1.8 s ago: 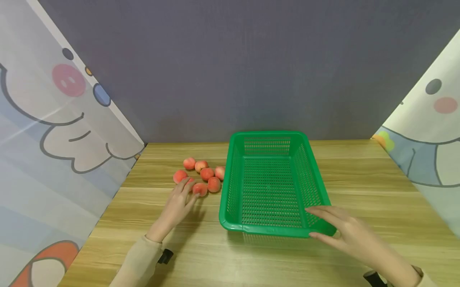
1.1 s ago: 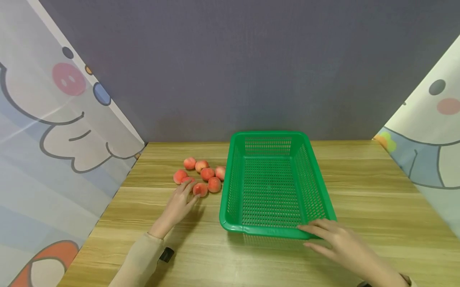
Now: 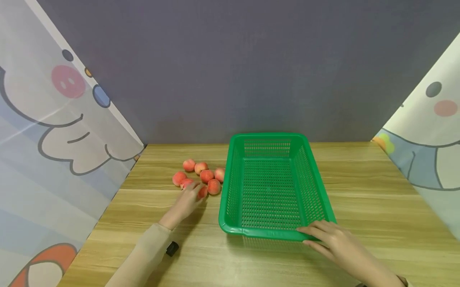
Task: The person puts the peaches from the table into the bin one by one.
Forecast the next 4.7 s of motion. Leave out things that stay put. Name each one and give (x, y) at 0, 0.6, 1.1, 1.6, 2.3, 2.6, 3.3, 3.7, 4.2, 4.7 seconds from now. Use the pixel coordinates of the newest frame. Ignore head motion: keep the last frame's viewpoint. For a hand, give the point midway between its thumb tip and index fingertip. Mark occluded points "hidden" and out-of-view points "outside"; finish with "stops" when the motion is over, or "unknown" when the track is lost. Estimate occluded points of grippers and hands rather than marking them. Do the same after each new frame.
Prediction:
pink-orange peach: (201, 192) (201, 193) (199, 193) (197, 179) (222, 161) (231, 156) (258, 149) (270, 147) (283, 147) (286, 148)
left hand: (203, 192) (203, 193) (199, 193) (199, 179) (222, 162) (232, 157) (260, 150) (274, 149) (287, 148) (290, 150)

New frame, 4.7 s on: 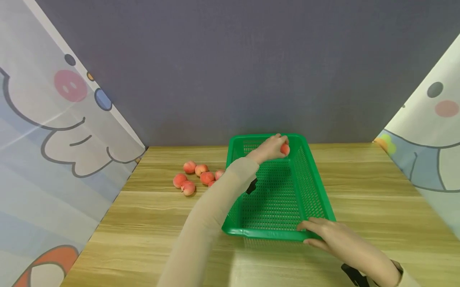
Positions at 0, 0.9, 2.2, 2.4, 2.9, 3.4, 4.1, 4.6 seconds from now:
pink-orange peach: (285, 149) (287, 156) (288, 158) stops
left hand: (289, 151) (292, 155) (293, 159) (293, 159) (293, 155) (290, 152) (295, 154) (293, 155)

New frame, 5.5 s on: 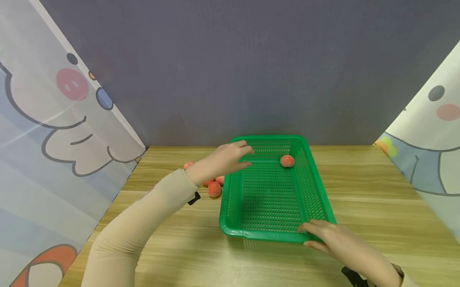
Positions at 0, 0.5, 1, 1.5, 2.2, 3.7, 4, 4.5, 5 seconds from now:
pink-orange peach: (214, 190) (214, 190) (214, 190) (214, 190) (215, 189) (214, 187) (214, 183) (211, 174) (216, 168)
left hand: (253, 162) (233, 165) (219, 173) (215, 186) (215, 190) (212, 188) (212, 187) (211, 176) (216, 170)

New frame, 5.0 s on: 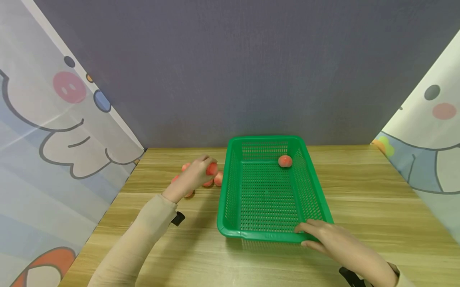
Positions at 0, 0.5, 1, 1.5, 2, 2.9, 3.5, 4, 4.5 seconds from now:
pink-orange peach: (213, 170) (225, 165) (237, 163) (253, 162) (269, 164) (283, 165) (287, 165) (289, 168) (289, 171)
left hand: (213, 171) (226, 165) (239, 164) (258, 164) (273, 166) (289, 166) (294, 168) (295, 170) (295, 172)

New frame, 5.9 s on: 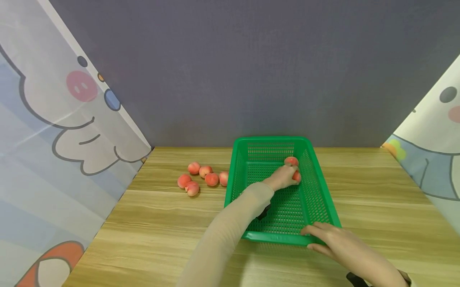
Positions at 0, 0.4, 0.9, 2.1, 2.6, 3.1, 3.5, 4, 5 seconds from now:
left hand: (303, 179) (303, 180) (304, 179) (301, 174) (294, 168) (284, 170) (275, 166) (251, 160) (216, 168)

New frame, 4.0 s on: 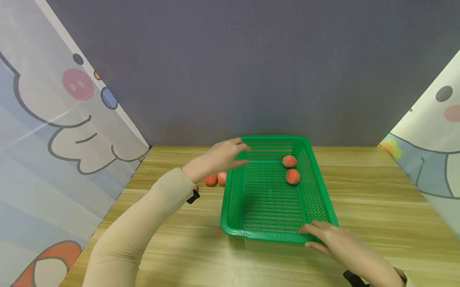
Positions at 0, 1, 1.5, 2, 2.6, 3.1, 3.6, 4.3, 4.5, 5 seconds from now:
pink-orange peach: (191, 188) (191, 188) (191, 188) (191, 188) (191, 188) (194, 189) (194, 189) (195, 186) (195, 185) (198, 180)
left hand: (249, 159) (214, 167) (204, 177) (195, 182) (193, 187) (192, 192) (193, 191) (199, 187) stops

